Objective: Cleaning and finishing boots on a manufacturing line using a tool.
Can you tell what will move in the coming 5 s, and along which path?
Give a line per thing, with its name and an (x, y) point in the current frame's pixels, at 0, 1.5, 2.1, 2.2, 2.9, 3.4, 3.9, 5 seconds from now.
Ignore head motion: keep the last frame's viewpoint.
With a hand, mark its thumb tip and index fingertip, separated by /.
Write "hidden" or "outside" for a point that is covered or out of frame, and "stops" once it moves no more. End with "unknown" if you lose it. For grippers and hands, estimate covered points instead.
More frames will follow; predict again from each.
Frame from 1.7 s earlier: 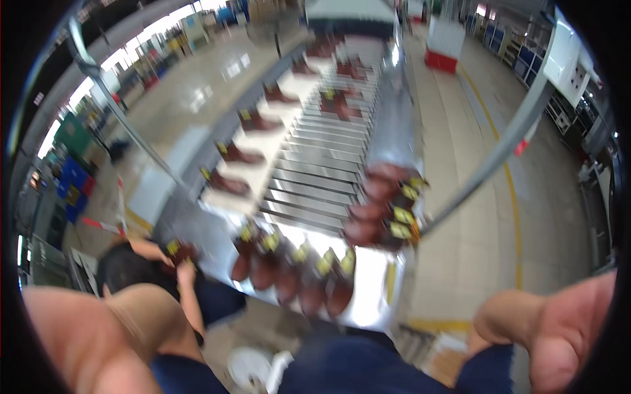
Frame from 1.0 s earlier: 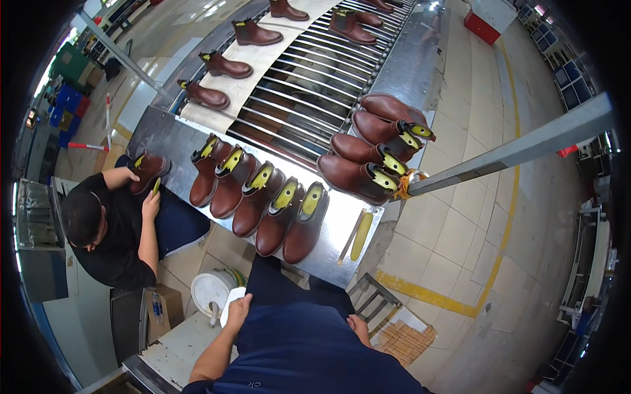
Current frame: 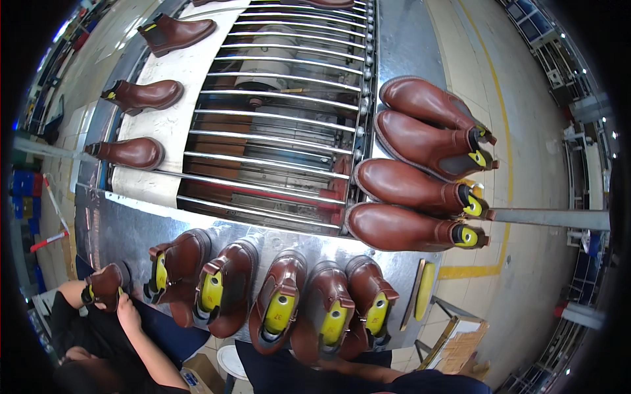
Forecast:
left hand: (149, 323)/(148, 316) (265, 334)/(255, 323) unknown
right hand: (326, 361)/(325, 353) (352, 371)/(356, 364) (393, 300)/(405, 290) (395, 300)/(410, 289) (394, 296)/(404, 286) (403, 290)/(417, 278) (411, 283)/(423, 270) (410, 291)/(420, 279)

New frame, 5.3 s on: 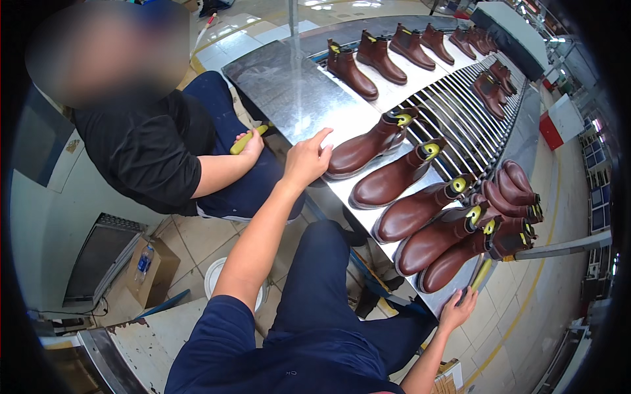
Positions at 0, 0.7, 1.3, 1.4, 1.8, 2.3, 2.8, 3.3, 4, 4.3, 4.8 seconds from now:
brown leather ankle boot: (455, 259) (455, 259) (455, 259) (455, 259) (455, 259) (455, 259) (455, 259) (465, 251) (448, 271) (364, 290) (380, 297)
yellow-green flat scraper tool: (480, 275) (480, 275) (480, 275) (480, 275) (480, 275) (480, 275) (473, 268) (474, 271) (475, 270) (473, 265) (486, 262)
left hand: (330, 147)/(330, 129) (363, 145)/(356, 137) (361, 146)/(354, 137) (363, 146)/(355, 138) (354, 142)/(347, 135) (355, 145)/(349, 137) (348, 138)/(342, 125) (454, 271)/(460, 242) (447, 276)/(448, 249) (353, 297)/(352, 279) (365, 305)/(360, 291)
right hand: (460, 292)/(470, 287) (460, 292)/(469, 287) (459, 292)/(468, 287) (459, 294)/(469, 289) (455, 291)/(467, 284) (452, 292)/(461, 284) (451, 289)/(461, 283) (459, 280)/(470, 276) (458, 277)/(464, 273) (461, 277)/(468, 269) (479, 273)/(488, 264)

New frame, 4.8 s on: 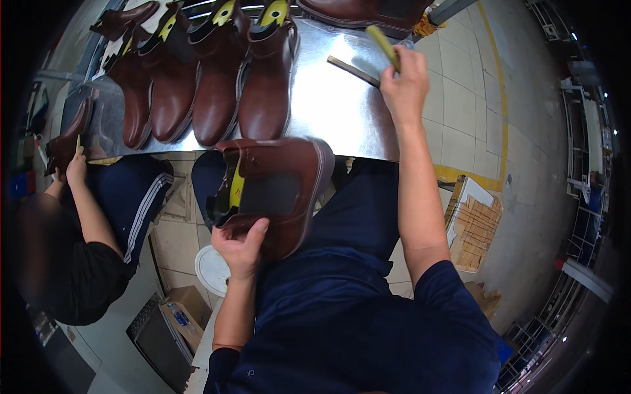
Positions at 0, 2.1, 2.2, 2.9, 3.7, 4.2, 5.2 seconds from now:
brown leather ankle boot: (276, 195) (337, 189) (336, 191) (315, 190) (301, 186) (297, 175) (414, 181)
yellow-green flat scraper tool: (385, 48) (327, 58) (317, 56) (388, 86) (370, 86) (343, 107) (480, 189)
left hand: (262, 220)/(245, 212) (312, 219)/(314, 175) (311, 219)/(314, 175) (325, 217)/(298, 170) (308, 208)/(298, 187) (282, 169)/(275, 156) (381, 204)/(397, 161)
right hand: (393, 67)/(395, 49) (339, 75)/(324, 74) (333, 81)/(319, 80) (398, 78)/(370, 96) (345, 73)/(335, 67) (350, 89)/(327, 94) (460, 160)/(447, 158)

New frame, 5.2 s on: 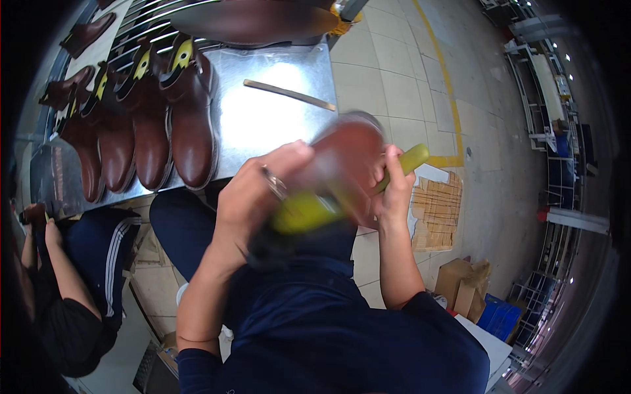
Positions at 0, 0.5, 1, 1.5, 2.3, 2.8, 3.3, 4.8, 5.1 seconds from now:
brown leather ankle boot: (330, 177) (288, 170) (286, 164) (287, 160) (282, 150) (281, 152) (278, 152) outside outside
yellow-green flat scraper tool: (402, 166) (397, 161) (395, 144) (384, 123) (354, 90) (350, 79) (331, 90) (281, 98) (286, 94)
left hand: (303, 207)/(305, 163) (263, 193)/(285, 178) (268, 188)/(286, 166) (278, 189)/(292, 166) (282, 181)/(291, 156) (275, 179)/(287, 155) (269, 186)/(290, 161) outside outside
right hand: (388, 145)/(376, 146) (392, 141)/(373, 141) (390, 125)/(369, 127) (369, 107)/(353, 115) (333, 82)/(327, 93) (326, 68)/(323, 82) (307, 84)/(312, 96) (257, 96)/(273, 99) (261, 91)/(264, 91)

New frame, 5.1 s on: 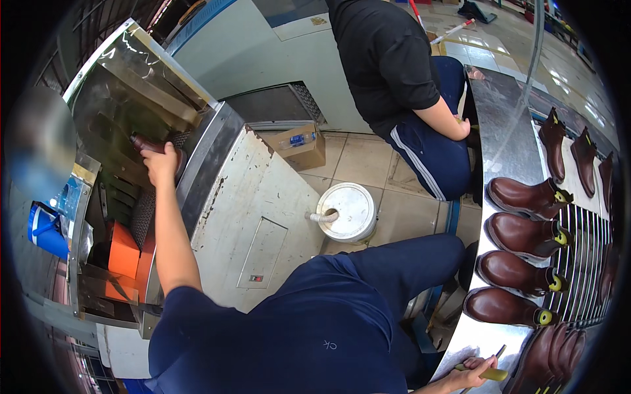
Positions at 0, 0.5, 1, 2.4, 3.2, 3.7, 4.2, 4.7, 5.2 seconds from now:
brown leather ankle boot: (506, 307) (506, 307) (514, 307) (435, 292) (444, 270) (461, 279) (463, 299) (464, 293) (467, 310)
yellow-green flat scraper tool: (483, 371) (479, 367) (481, 366) (513, 319) (512, 330) (516, 320) (517, 333) (496, 346) (446, 365)
left hand: (165, 143)/(145, 153) (196, 101)/(186, 103) (507, 324)/(532, 295) (428, 296)/(457, 280) (431, 286)/(453, 265) (462, 292)/(470, 279) (475, 300)/(479, 292) (478, 293)/(479, 289) (467, 319)/(478, 310)
right hand: (494, 357)/(493, 356) (485, 354)/(486, 352) (484, 353)/(485, 351) (524, 305)/(521, 298) (526, 318)/(520, 309) (522, 295)/(516, 294) (529, 319)/(515, 315) (504, 322)/(498, 317) (457, 343)/(459, 341)

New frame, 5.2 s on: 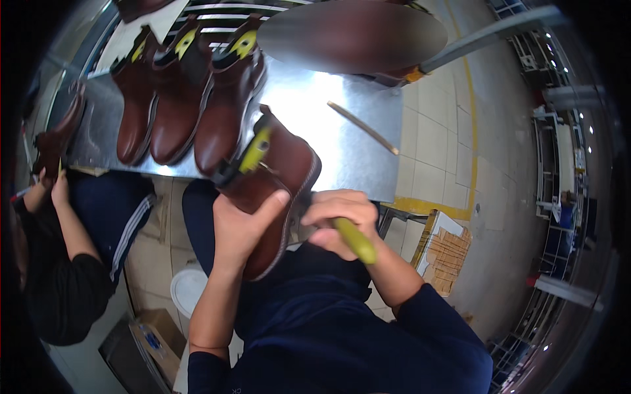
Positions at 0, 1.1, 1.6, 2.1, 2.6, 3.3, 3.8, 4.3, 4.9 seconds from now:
brown leather ankle boot: (274, 187) (317, 176) (315, 171) (286, 247) outside outside hidden hidden hidden
yellow-green flat scraper tool: (351, 236) (385, 119) (313, 63) (351, 82) (334, 90) (332, 91) (334, 89) (330, 81) (326, 100)
left hand: (283, 198)/(272, 175) (300, 201)/(331, 179) (311, 204)/(337, 183) (306, 265)/(293, 237) unknown
right hand: (317, 231)/(314, 216) (364, 107)/(355, 114) (285, 57)/(285, 67) (335, 73)/(328, 77) (315, 87)/(307, 89) (318, 86)/(310, 88) (318, 85)/(309, 84) (320, 86)/(322, 91) (308, 104)/(303, 106)

